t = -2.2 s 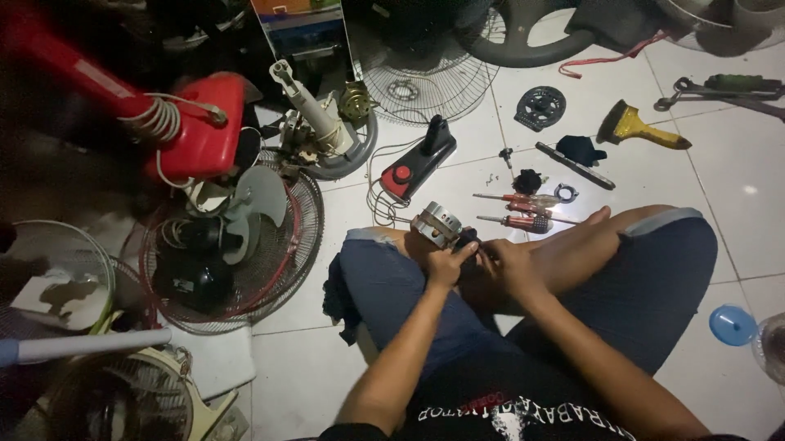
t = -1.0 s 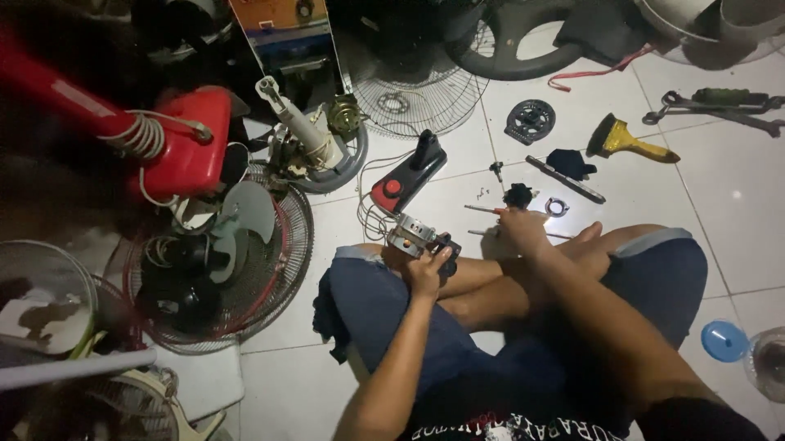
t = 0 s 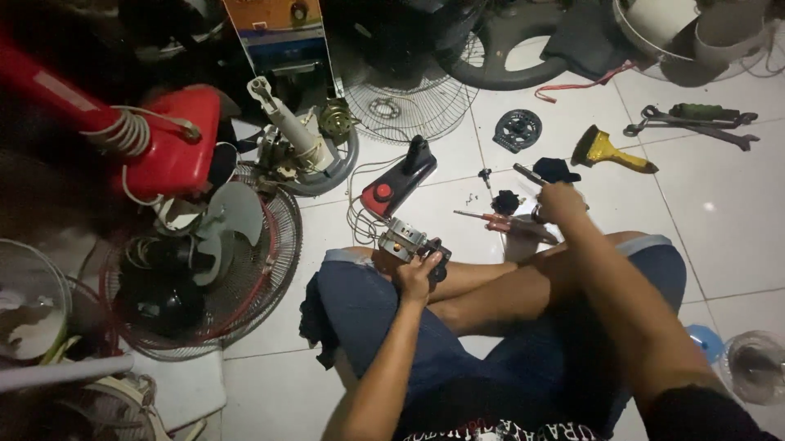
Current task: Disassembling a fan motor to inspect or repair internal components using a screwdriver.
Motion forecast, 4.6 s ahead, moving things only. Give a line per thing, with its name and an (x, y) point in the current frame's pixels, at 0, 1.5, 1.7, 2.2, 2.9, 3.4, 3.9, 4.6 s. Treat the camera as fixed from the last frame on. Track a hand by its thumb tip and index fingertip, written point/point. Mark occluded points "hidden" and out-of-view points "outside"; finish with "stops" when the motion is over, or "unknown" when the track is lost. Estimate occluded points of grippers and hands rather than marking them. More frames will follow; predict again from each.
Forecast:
orange-handled screwdriver: (493, 218) (516, 231) (509, 265) (485, 291) (479, 295) stops
left hand: (442, 250)/(434, 257) (444, 249)/(435, 265) (448, 248)/(440, 261) (450, 259)/(441, 258) (447, 261)/(419, 244) (451, 261)/(430, 247) (449, 262)/(431, 254) (442, 264)/(424, 257)
right hand: (546, 207)/(547, 206) (521, 231)/(530, 218) (526, 262)/(531, 237) (510, 301)/(513, 291) (506, 304)/(510, 295) (502, 303)/(506, 280) (501, 302)/(503, 275) (500, 302)/(502, 282)

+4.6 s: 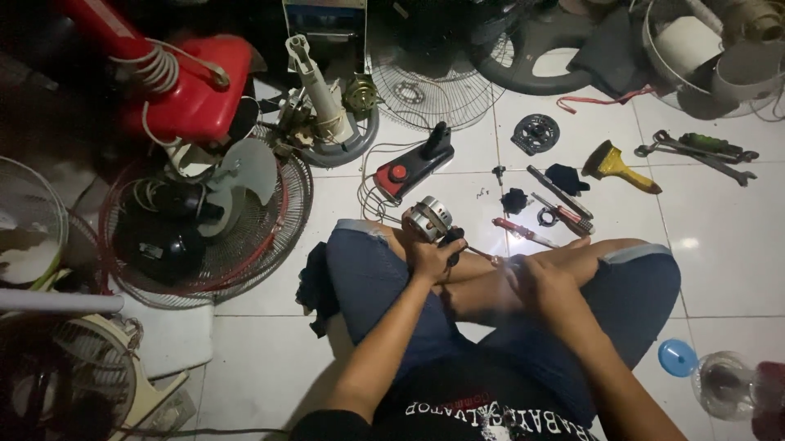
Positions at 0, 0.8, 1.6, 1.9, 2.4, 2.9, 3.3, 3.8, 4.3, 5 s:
left hand: (456, 239)/(440, 231) (465, 242)/(410, 208) (465, 242)/(448, 230) (467, 243)/(416, 209) stops
right hand: (512, 278)/(515, 260) (516, 291)/(525, 261) (519, 284)/(519, 272) (517, 291)/(527, 270) (521, 285)/(520, 261) (536, 290)/(523, 264) (513, 283)/(533, 263) (540, 292)/(536, 255) (543, 287)/(539, 253) (517, 292)/(528, 278)

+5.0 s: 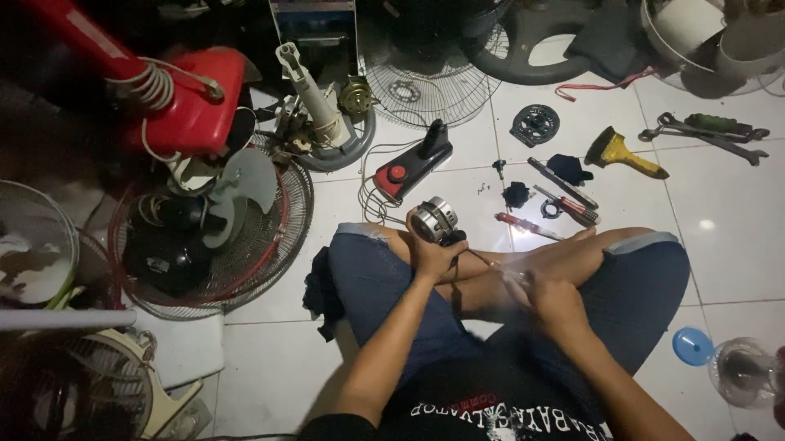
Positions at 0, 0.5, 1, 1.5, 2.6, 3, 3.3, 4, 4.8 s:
orange-handled screwdriver: (502, 269) (504, 266) (500, 280) (496, 281) (500, 281) (505, 248) (508, 238) stops
left hand: (465, 243)/(415, 211) (469, 249)/(417, 211) (467, 239)/(424, 210) (467, 234)/(425, 208) (447, 237)/(450, 222) (440, 229)/(449, 221) (443, 233)/(455, 228) (461, 224)/(456, 224) (472, 236)/(436, 209)
right hand: (518, 289)/(529, 275) (519, 279)/(522, 254) (525, 315)/(500, 287) (506, 308)/(501, 290) (518, 318)/(502, 303) (523, 293)/(518, 258) (477, 262)/(484, 248) (469, 259)/(492, 256) (472, 259)/(496, 254)

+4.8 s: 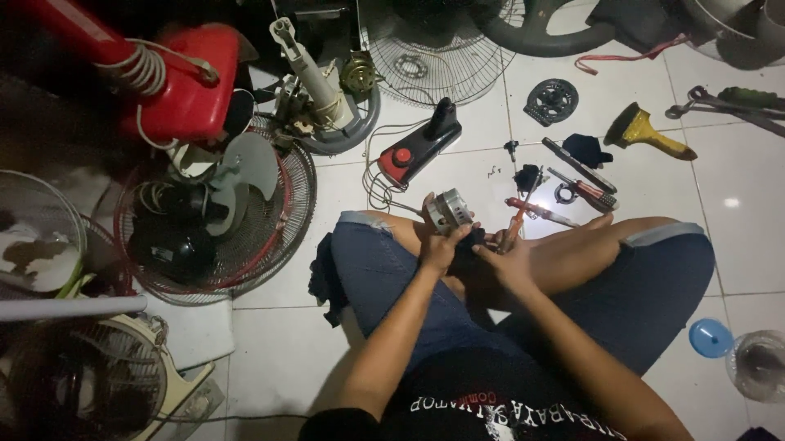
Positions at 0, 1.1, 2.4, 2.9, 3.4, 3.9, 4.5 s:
orange-handled screwdriver: (518, 220) (539, 233) (514, 265) (513, 264) (506, 264) (510, 265) (512, 261)
left hand: (477, 226)/(440, 197) (482, 237)/(437, 218) (472, 234)/(428, 207) (470, 234)/(417, 203) stops
right hand: (478, 248)/(503, 243) (533, 266)/(538, 247) (536, 298)/(526, 274) (526, 300)/(521, 271) (521, 294)/(511, 269) (520, 289)/(524, 272) (534, 294)/(529, 268)

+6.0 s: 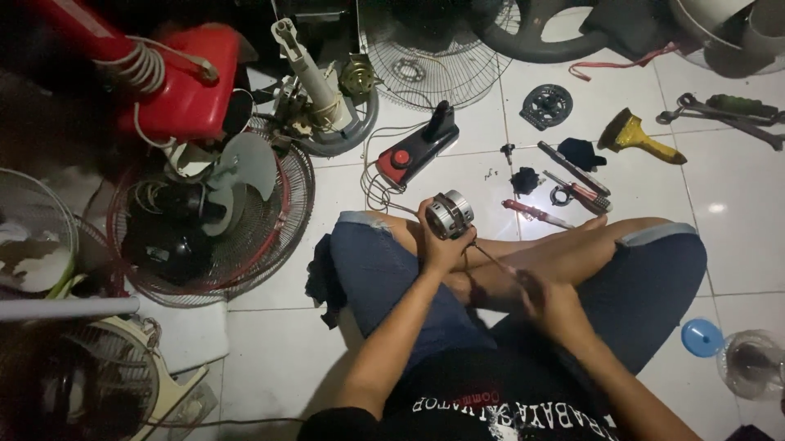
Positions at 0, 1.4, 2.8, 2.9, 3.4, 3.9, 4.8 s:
orange-handled screwdriver: (508, 271) (511, 268) (507, 215) (508, 215) (508, 213) (511, 216) (517, 224)
left hand: (475, 231)/(430, 199) (474, 232)/(434, 199) (441, 213)/(452, 210) (445, 215)/(453, 212) (448, 212)/(453, 206) (458, 219)/(420, 211) (470, 221)/(425, 202)
right hand: (521, 294)/(518, 274) (524, 282)/(523, 286) (468, 246)/(492, 246) (467, 247)/(491, 247) (468, 245)/(492, 246) (470, 243)/(495, 243) (507, 261)/(511, 250)

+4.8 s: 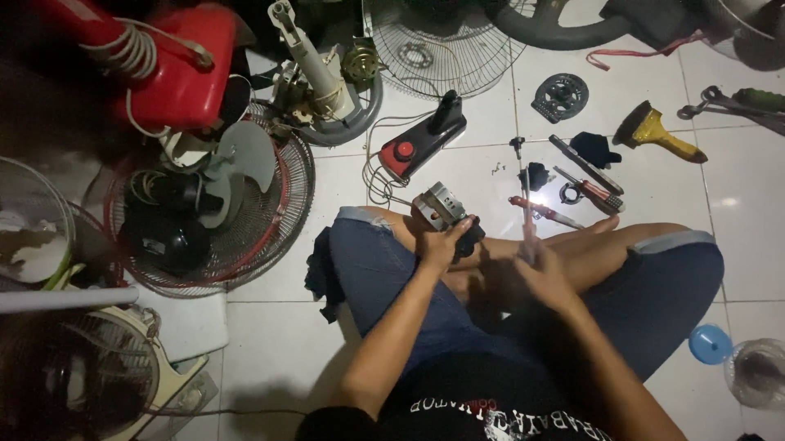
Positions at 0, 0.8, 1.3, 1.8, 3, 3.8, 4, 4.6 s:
orange-handled screwdriver: (529, 225) (525, 269) (520, 267) (522, 269) (517, 269) (564, 218) (510, 218) (520, 212)
left hand: (479, 221)/(432, 198) (480, 218)/(426, 195) (489, 234)/(430, 200) (484, 230)/(428, 196) (482, 222)/(437, 191) (476, 215)/(472, 214) (464, 216)/(467, 213) (451, 211)/(466, 205)
right hand: (516, 264)/(521, 252) (537, 305)/(544, 284) (530, 298)/(532, 277) (538, 285)/(534, 277) (523, 278)/(520, 292) (552, 246)/(551, 239) (476, 250)/(495, 256) (481, 246)/(502, 248)

